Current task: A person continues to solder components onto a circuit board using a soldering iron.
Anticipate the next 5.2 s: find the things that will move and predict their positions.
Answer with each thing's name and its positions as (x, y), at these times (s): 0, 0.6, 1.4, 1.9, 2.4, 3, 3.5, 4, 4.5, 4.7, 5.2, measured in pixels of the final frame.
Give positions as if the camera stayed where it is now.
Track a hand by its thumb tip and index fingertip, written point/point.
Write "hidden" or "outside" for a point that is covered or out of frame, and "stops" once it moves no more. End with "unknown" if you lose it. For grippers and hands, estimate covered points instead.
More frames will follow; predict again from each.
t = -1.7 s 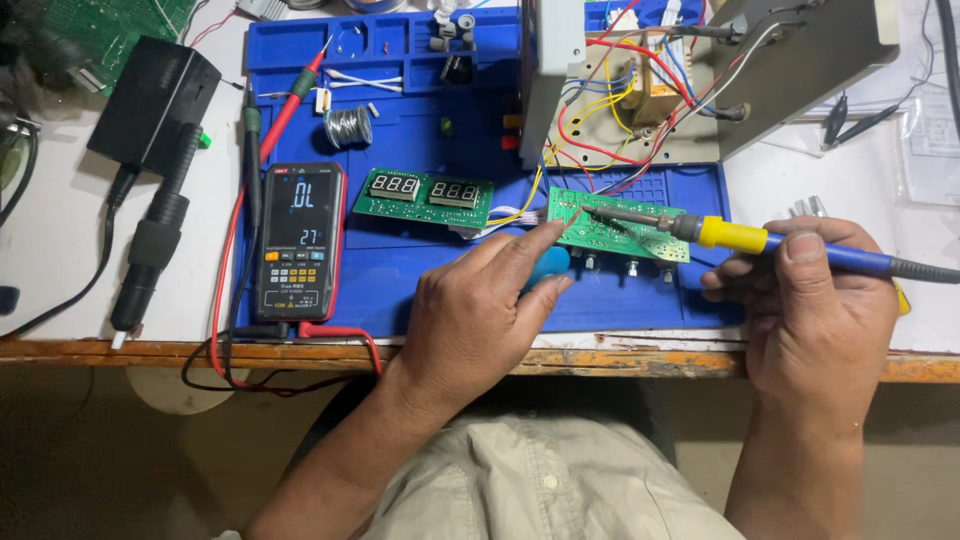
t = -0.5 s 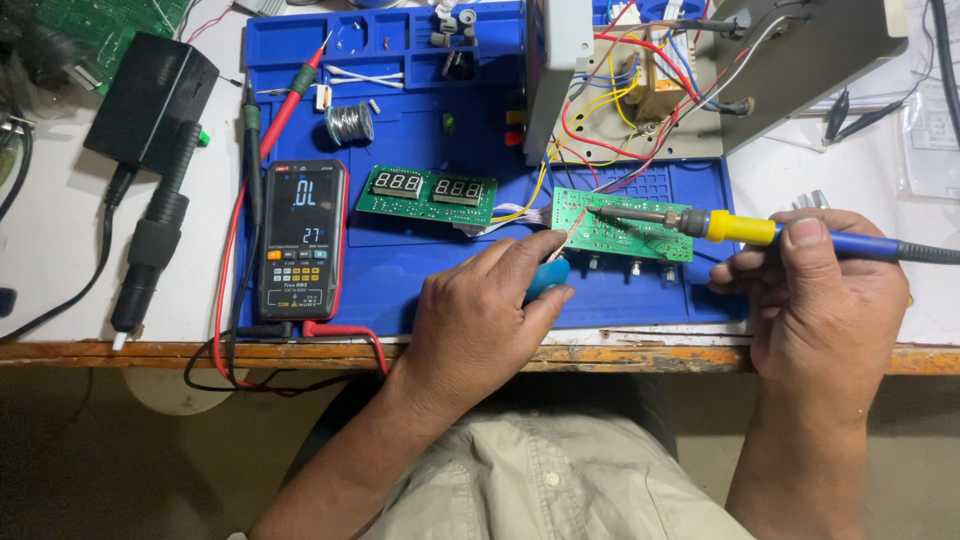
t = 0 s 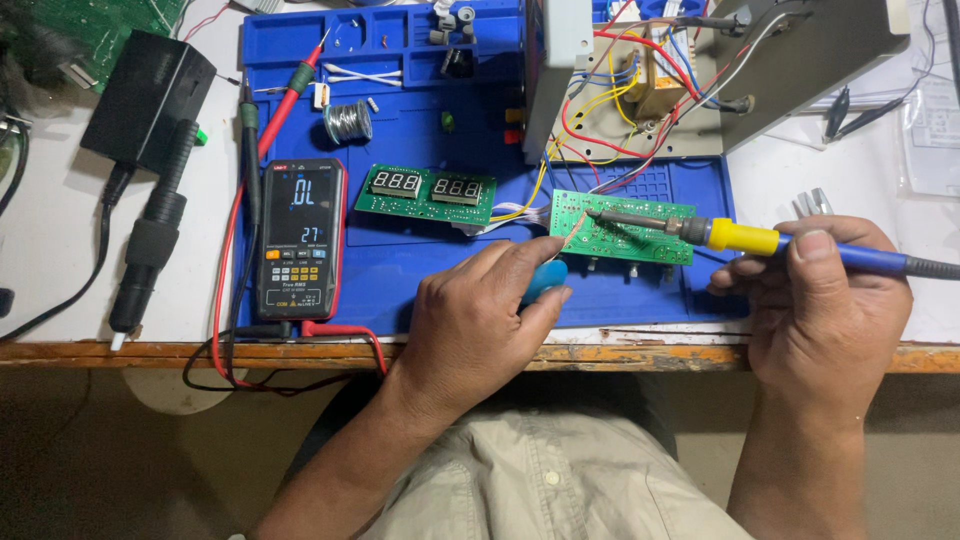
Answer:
right hand: (806, 242)/(789, 240) (812, 241)/(796, 239) (817, 246)/(799, 247) (831, 250)/(813, 250) (816, 250)/(797, 246) (809, 243)/(794, 241) (804, 240)/(787, 240) (809, 245)/(791, 246) (813, 246)/(790, 243) stops

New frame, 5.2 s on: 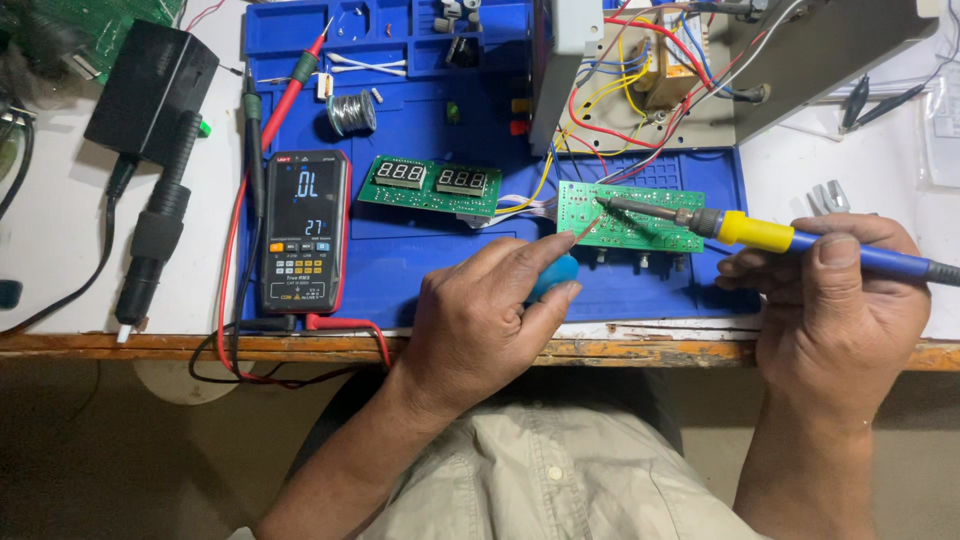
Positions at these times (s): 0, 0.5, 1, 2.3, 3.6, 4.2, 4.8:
blue and yellow soldering iron: (786, 239) (784, 238) (782, 241) (784, 240) (788, 265) (804, 264) (790, 272)
blue desoldering wick spool: (558, 273) (558, 273) (549, 271) (550, 272) (488, 290) hidden hidden
left hand: (576, 289)/(572, 244) (575, 289)/(571, 246) (568, 287)/(564, 239) (567, 288)/(561, 239) (506, 292)/(509, 272) (592, 263)/(576, 188) (592, 274)/(569, 202)
right hand: (832, 246)/(807, 238) (831, 243)/(805, 239) (831, 241)/(806, 239) (830, 244)/(805, 239) (812, 285)/(823, 269) (837, 284)/(840, 264) (819, 289)/(818, 270)

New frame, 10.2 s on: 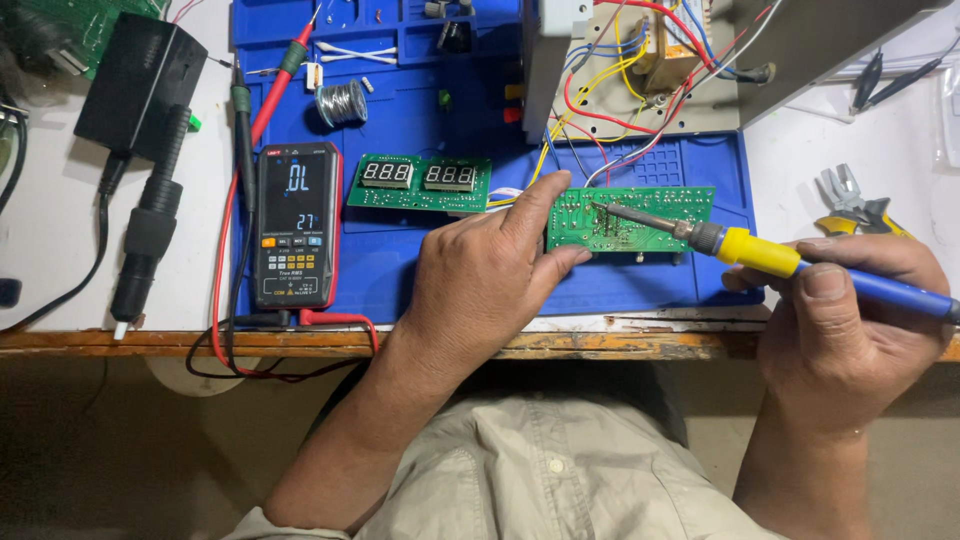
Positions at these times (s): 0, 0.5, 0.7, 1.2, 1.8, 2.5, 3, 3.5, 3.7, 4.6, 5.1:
blue and yellow soldering iron: (792, 262) (799, 263) (789, 266) (787, 265) (779, 266) (789, 262) (785, 263) (805, 256) (788, 253) (818, 251) (870, 242)
left hand: (586, 267)/(562, 188) (587, 266)/(562, 186) (586, 267)/(562, 186) (588, 267)/(562, 186) (587, 266)/(561, 185) (587, 267)/(561, 185) (588, 267)/(561, 176) (589, 265)/(561, 171) (590, 264)/(561, 171) (593, 260)/(563, 168) (562, 285)/(552, 235)
right hand: (818, 279)/(818, 261) (834, 285)/(838, 264) (820, 284)/(819, 265) (815, 286)/(815, 266) (811, 284)/(810, 264) (816, 279)/(814, 261) (818, 281)/(815, 262) (839, 276)/(839, 256) (818, 274)/(816, 253) (861, 271)/(855, 248) (920, 260)/(892, 242)

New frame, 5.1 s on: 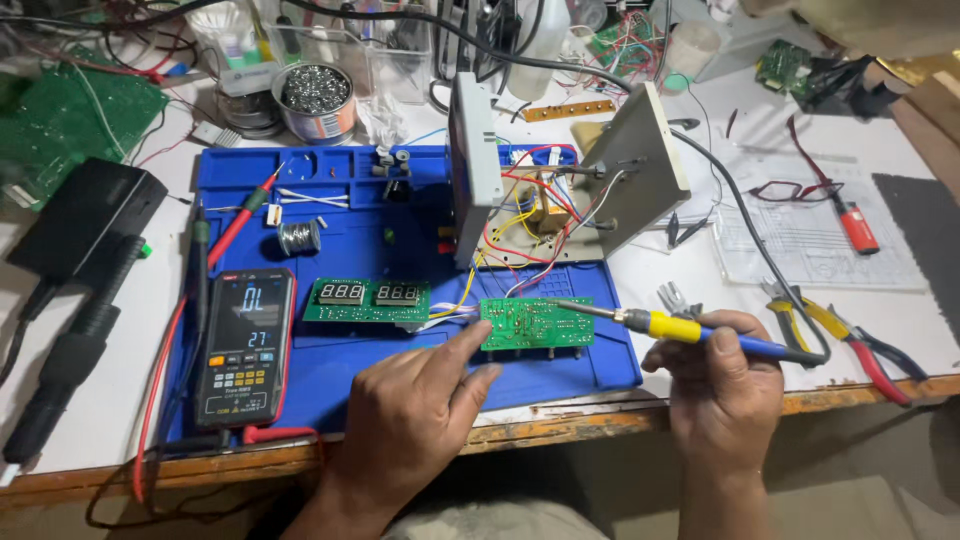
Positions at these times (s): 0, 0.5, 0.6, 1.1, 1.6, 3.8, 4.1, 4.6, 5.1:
blue and yellow soldering iron: (696, 332) (746, 60) (681, 13) outside outside hidden hidden hidden hidden
left hand: (495, 377)/(485, 336) (491, 405)/(481, 362) (494, 409)/(483, 364) (492, 431)/(500, 391) (511, 429)/(520, 392) (491, 422)/(488, 375) (488, 407)/(487, 367) (501, 366)/(491, 314) (425, 437)/(423, 421)
right hand: (724, 341)/(708, 331) (781, 56)/(770, 50) (705, 4)/(707, 2) outside outside (784, 225)/(763, 196) (637, 358)/(644, 328) (597, 363)/(608, 320) (612, 369)/(615, 338)

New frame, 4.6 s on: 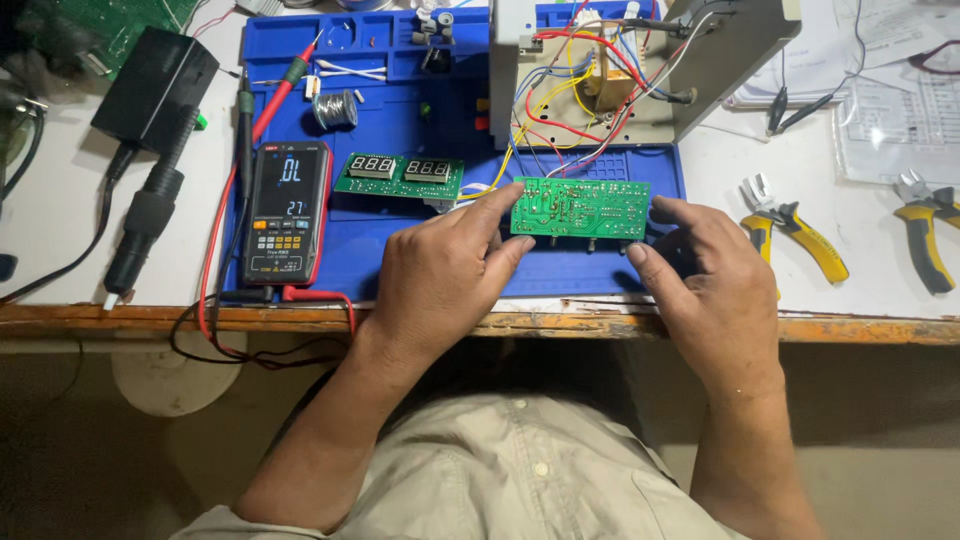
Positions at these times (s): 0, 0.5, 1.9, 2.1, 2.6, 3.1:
left hand: (527, 251)/(518, 193) (438, 310)/(436, 293) (471, 267)/(463, 238) (471, 268)/(464, 239) (475, 270)/(467, 237) (465, 264)/(463, 238)
right hand: (638, 256)/(658, 208) (652, 262)/(662, 228) (638, 252)/(645, 215) stops

